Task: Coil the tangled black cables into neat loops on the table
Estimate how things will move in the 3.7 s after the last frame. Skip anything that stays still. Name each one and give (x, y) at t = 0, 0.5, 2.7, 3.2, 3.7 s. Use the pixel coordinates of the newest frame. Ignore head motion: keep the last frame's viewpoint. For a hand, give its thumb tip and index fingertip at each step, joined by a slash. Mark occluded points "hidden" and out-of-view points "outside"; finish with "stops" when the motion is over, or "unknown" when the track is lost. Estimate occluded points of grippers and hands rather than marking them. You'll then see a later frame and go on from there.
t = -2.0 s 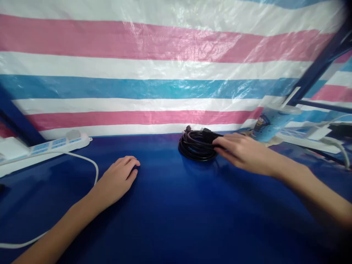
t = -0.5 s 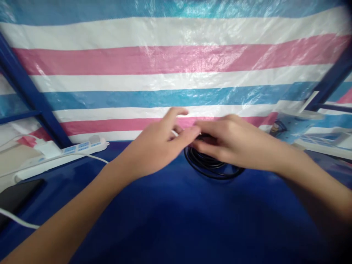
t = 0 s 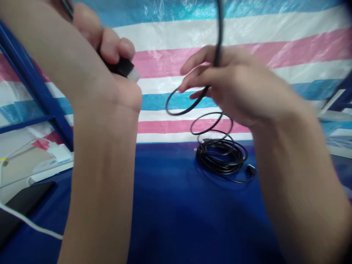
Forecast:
black HDMI cable: (203, 92) (178, 127) (197, 136) (194, 116) (196, 118)
right hand: (186, 82)/(186, 72) (201, 88)/(189, 93) (192, 81)/(187, 98) (224, 46)/(229, 64) (202, 87)/(192, 74)

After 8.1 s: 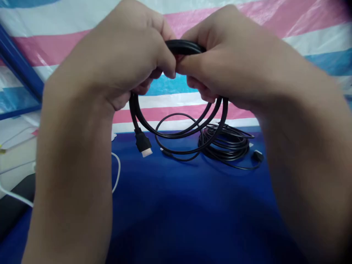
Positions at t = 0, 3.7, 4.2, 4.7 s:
black HDMI cable: (179, 99) hidden hidden (188, 70)

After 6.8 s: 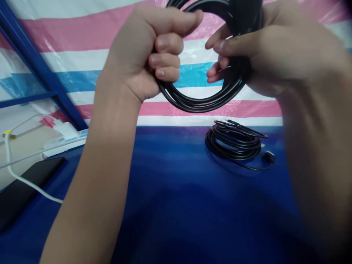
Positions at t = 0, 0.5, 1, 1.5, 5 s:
black HDMI cable: (202, 53) (216, 83) (213, 86) (216, 55) (150, 136)
black HDMI cable: (236, 131) (236, 131) (236, 131) (236, 131) (252, 108)
left hand: (195, 14)/(194, 10) (210, 13)/(212, 56) (225, 7)/(205, 71) outside/(210, 39) (152, 107)/(150, 107)
right hand: (215, 52)/(211, 45) (214, 71)/(222, 73) (211, 78)/(224, 78) (216, 55)/(217, 54) (240, 99)/(250, 102)

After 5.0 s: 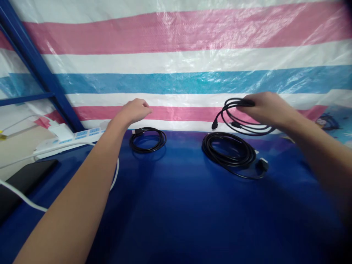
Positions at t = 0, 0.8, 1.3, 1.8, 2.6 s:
black HDMI cable: (246, 117) (228, 126) (217, 105) (164, 53) (205, 127)
left hand: (151, 112)/(149, 112) (228, 84)/(209, 107) outside/(197, 32) (144, 17)/(148, 22) (230, 36)/(218, 55)
right hand: (235, 108)/(245, 111) (240, 94)/(232, 99) unknown

